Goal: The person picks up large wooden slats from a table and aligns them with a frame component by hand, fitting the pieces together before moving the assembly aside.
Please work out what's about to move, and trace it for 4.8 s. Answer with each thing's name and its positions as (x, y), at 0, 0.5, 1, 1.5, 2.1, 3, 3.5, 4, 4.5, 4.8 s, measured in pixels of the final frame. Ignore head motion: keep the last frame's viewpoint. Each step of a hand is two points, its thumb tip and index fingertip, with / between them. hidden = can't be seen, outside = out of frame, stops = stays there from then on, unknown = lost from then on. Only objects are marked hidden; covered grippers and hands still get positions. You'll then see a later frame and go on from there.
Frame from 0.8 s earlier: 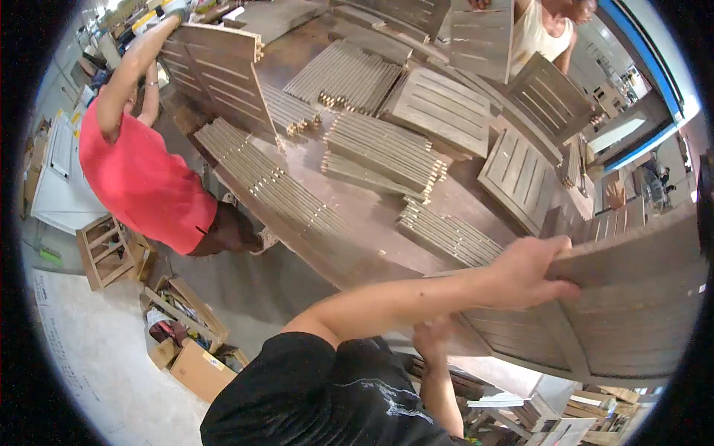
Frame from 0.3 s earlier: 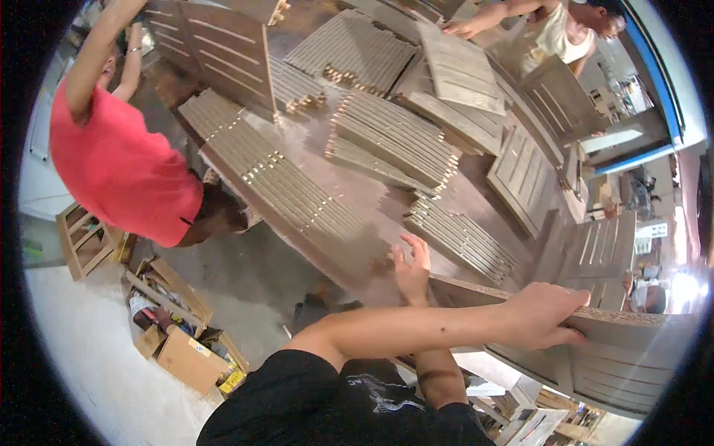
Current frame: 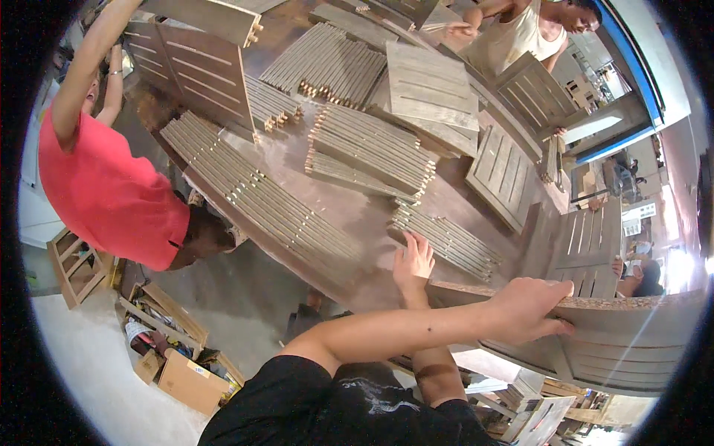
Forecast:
large slatted wooden door panel: (580, 340) (606, 333) (624, 313) (620, 292) (622, 301) (648, 355) (648, 354) (643, 345) stops
flat wooden end rail: (441, 251) (435, 252) (482, 231) (455, 309) (612, 391) hidden hidden hidden hidden hidden
left hand: (565, 330)/(556, 300) (562, 323)/(555, 294) (551, 309)/(553, 281) (586, 269)/(585, 253) (644, 228)/(632, 211) unknown
right hand: (402, 251)/(408, 234) (392, 257)/(395, 235) (431, 222)/(474, 208) (403, 289)/(423, 248) (596, 415)/(618, 397) unknown

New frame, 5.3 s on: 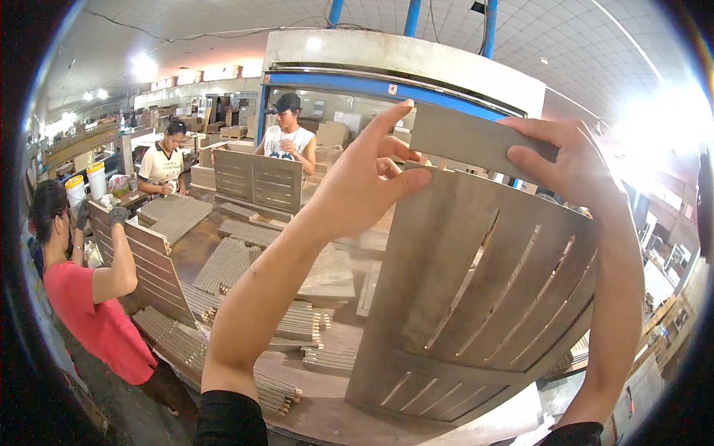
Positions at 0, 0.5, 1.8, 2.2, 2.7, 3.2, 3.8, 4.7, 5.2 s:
large slatted wooden door panel: (474, 299) (472, 282) (545, 296) (565, 288) (567, 275) (549, 283) (497, 254) (492, 287) (528, 401)
flat wooden end rail: (502, 149) (497, 156) (597, 188) (603, 196) (595, 197) (582, 193) (515, 169) (539, 170) (600, 392)
left hand: (428, 179)/(407, 110) (432, 98)/(457, 109) (609, 177)/(563, 162) (604, 180)/(566, 164) (596, 184)/(552, 167) (379, 97)/(372, 92) (414, 99)/(446, 98) (385, 343)/(389, 336) (456, 396)/(457, 387)
right hand: (516, 156)/(509, 129) (522, 170)/(512, 131) (616, 243)/(611, 238) (667, 219)/(656, 188) (646, 210)/(635, 196) (667, 226)/(660, 212) (653, 236)/(653, 215) (552, 366)/(543, 362) outside

